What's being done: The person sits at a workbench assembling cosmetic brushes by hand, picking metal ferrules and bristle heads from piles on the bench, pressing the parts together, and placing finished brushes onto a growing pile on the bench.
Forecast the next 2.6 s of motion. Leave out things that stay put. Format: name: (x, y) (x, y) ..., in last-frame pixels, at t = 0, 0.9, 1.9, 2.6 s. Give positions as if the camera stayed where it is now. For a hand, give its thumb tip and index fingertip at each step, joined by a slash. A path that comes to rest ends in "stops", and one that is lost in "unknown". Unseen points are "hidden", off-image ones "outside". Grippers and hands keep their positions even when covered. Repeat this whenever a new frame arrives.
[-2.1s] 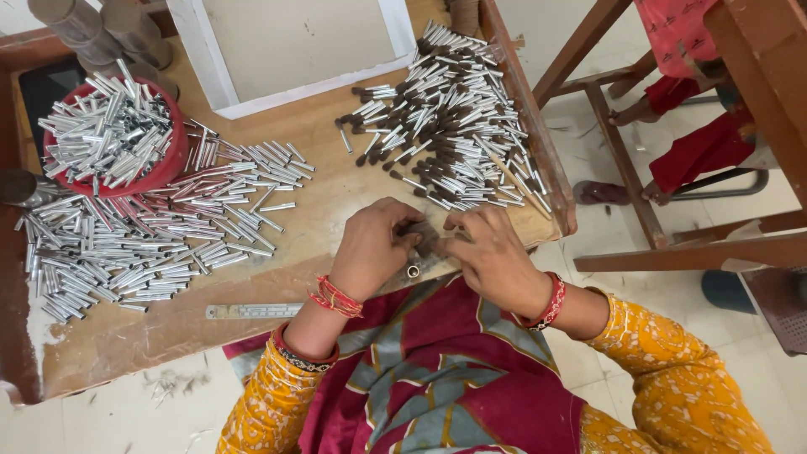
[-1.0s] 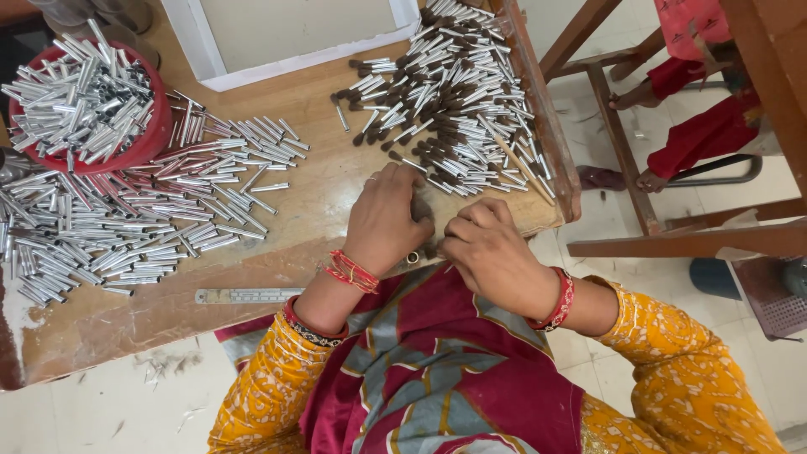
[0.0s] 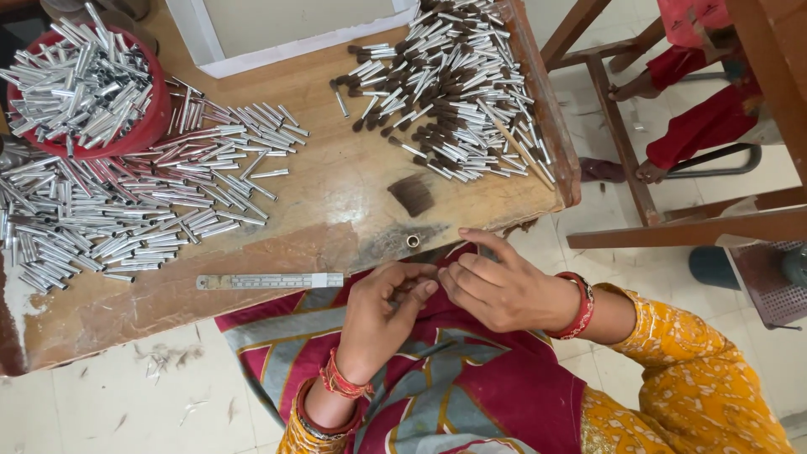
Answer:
small brass shaping cup: (412, 241) (412, 241) (422, 248) (426, 257)
small tuft of brown bristles: (406, 289) (385, 293) hidden hidden
left hand: (430, 286)/(429, 272) (408, 277)/(408, 275) (415, 258)/(413, 243) (418, 271)/(399, 232)
right hand: (460, 288)/(448, 271) (455, 266)/(447, 258) (435, 260)/(425, 235) (436, 275)/(428, 234)

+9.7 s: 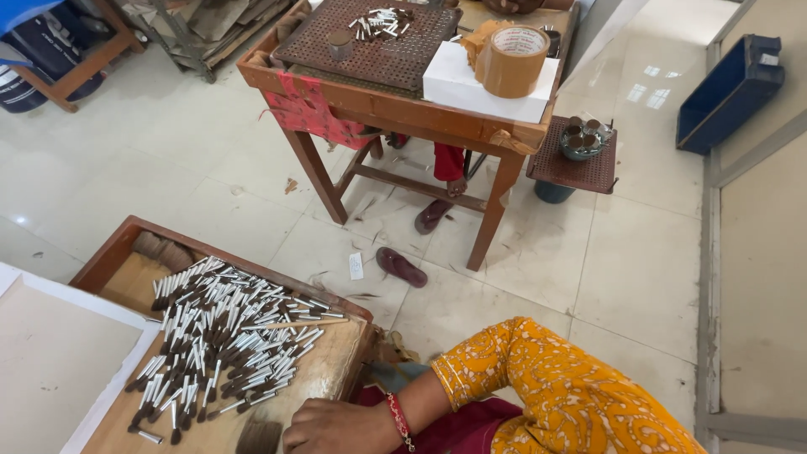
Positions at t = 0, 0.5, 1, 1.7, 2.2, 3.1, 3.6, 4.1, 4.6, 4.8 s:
small brass shaping cup: hidden hidden hidden hidden hidden outside (316, 431) stops
right hand: outside outside outside outside outside outside (320, 440)/(288, 442) (320, 434)/(291, 435) outside/(278, 446) (302, 451)/(284, 448)

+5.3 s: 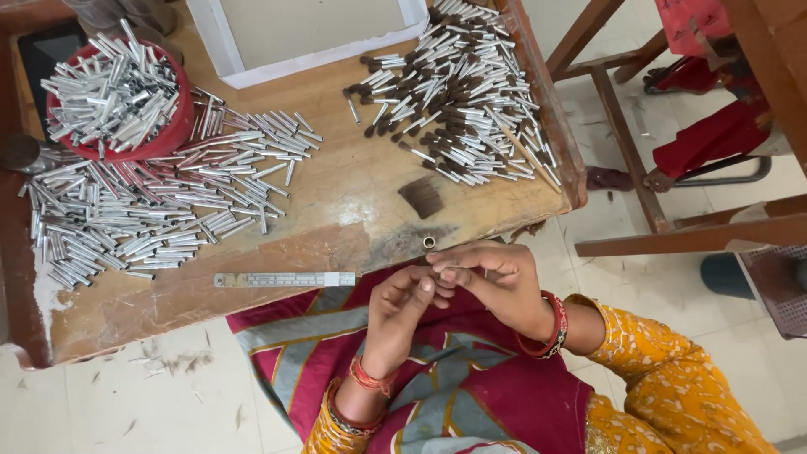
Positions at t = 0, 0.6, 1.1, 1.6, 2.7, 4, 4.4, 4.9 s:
small tuft of brown bristles: (438, 272) (433, 288) (433, 296) hidden (421, 290) hidden hidden hidden
silver metal ferrule: hidden hidden (447, 297) (427, 310) (427, 290) (419, 284) (420, 292) (414, 290)
left hand: (429, 283)/(440, 276) (434, 292)/(439, 291) (433, 301)/(433, 300) (425, 306)/(431, 304) (409, 286)/(408, 280) (408, 286)/(403, 281) (411, 294)/(404, 288) (410, 295)/(398, 283)
right hand: (451, 273)/(445, 266) (453, 288)/(443, 281) (455, 309)/(436, 279) (450, 314)/(432, 303) (450, 293)/(440, 283) (437, 293)/(424, 277) (440, 302)/(420, 280) (440, 309)/(427, 274)

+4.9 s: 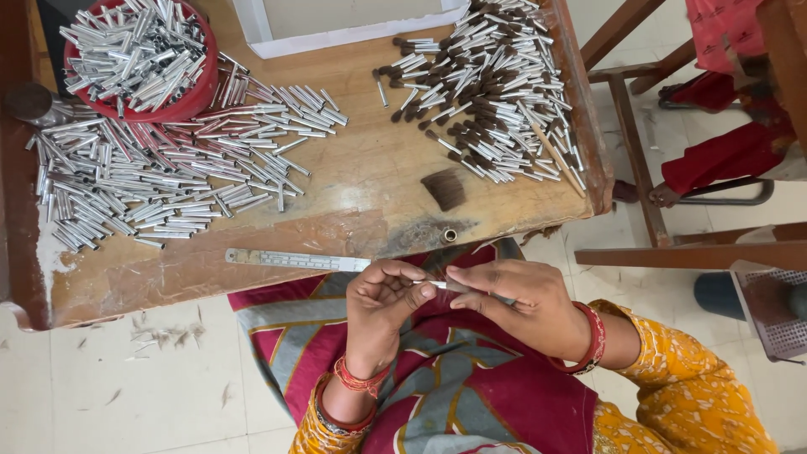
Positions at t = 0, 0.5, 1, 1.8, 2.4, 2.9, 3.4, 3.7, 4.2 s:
thin wooden stick: (551, 153) (551, 153) (551, 153) (554, 132) (456, 253) (499, 227) (534, 193) stops
small tuft of brown bristles: hidden hidden hidden hidden hidden (392, 230) (441, 254) (442, 262) (446, 256)
silver metal ferrule: (435, 284) (442, 289) (434, 280) (385, 242) (400, 242) (396, 235) (432, 258) stops
left hand: (429, 289)/(417, 276) (431, 289)/(425, 283) (427, 284)/(417, 279) (392, 250)/(389, 237) (400, 247)/(396, 237) (406, 250)/(398, 239) (440, 273)/(434, 260) (446, 279)/(438, 268) (444, 280)/(431, 262)
right hand: (462, 306)/(454, 269) (466, 301)/(454, 284) (453, 309)/(450, 265) (554, 145)/(563, 118) (484, 268)/(460, 251) (512, 241)/(489, 222) (457, 261)/(453, 245) (450, 263)/(451, 258) (449, 268)/(447, 257)

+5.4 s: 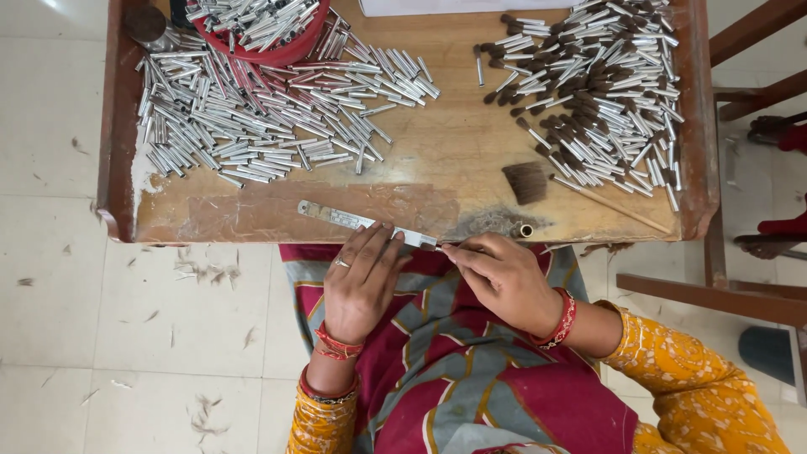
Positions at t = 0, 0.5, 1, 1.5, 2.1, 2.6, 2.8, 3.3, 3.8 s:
steel ruler: (367, 226) (382, 224) (398, 206) stops
flat bundle of brown bristles: (526, 182) (526, 182) (537, 184) (535, 193) (537, 194) (537, 180) (541, 177) stops
small tuft of brown bristles: (429, 246) (490, 200) hidden hidden hidden hidden hidden hidden hidden
silver metal ferrule: (445, 250) (508, 206) hidden hidden hidden hidden hidden hidden hidden
small tuft of brown bristles: hidden hidden hidden hidden hidden (542, 225) (541, 225) (525, 243) (524, 263)
left hand: (403, 256)/(398, 232) (423, 245)/(413, 222) (534, 181)/(534, 157) (536, 199)/(543, 164) (534, 205)/(542, 174) (535, 194)/(538, 163) (540, 188)/(537, 154) (506, 242)/(503, 230) (523, 270)/(521, 269)
right hand: (459, 264)/(447, 250) (521, 229)/(514, 208) (576, 228)/(553, 211) (554, 231)/(557, 214) (557, 230)/(555, 220) (549, 238)/(554, 234) (548, 240)/(548, 226) (555, 260)/(548, 243) (545, 285)/(548, 259)

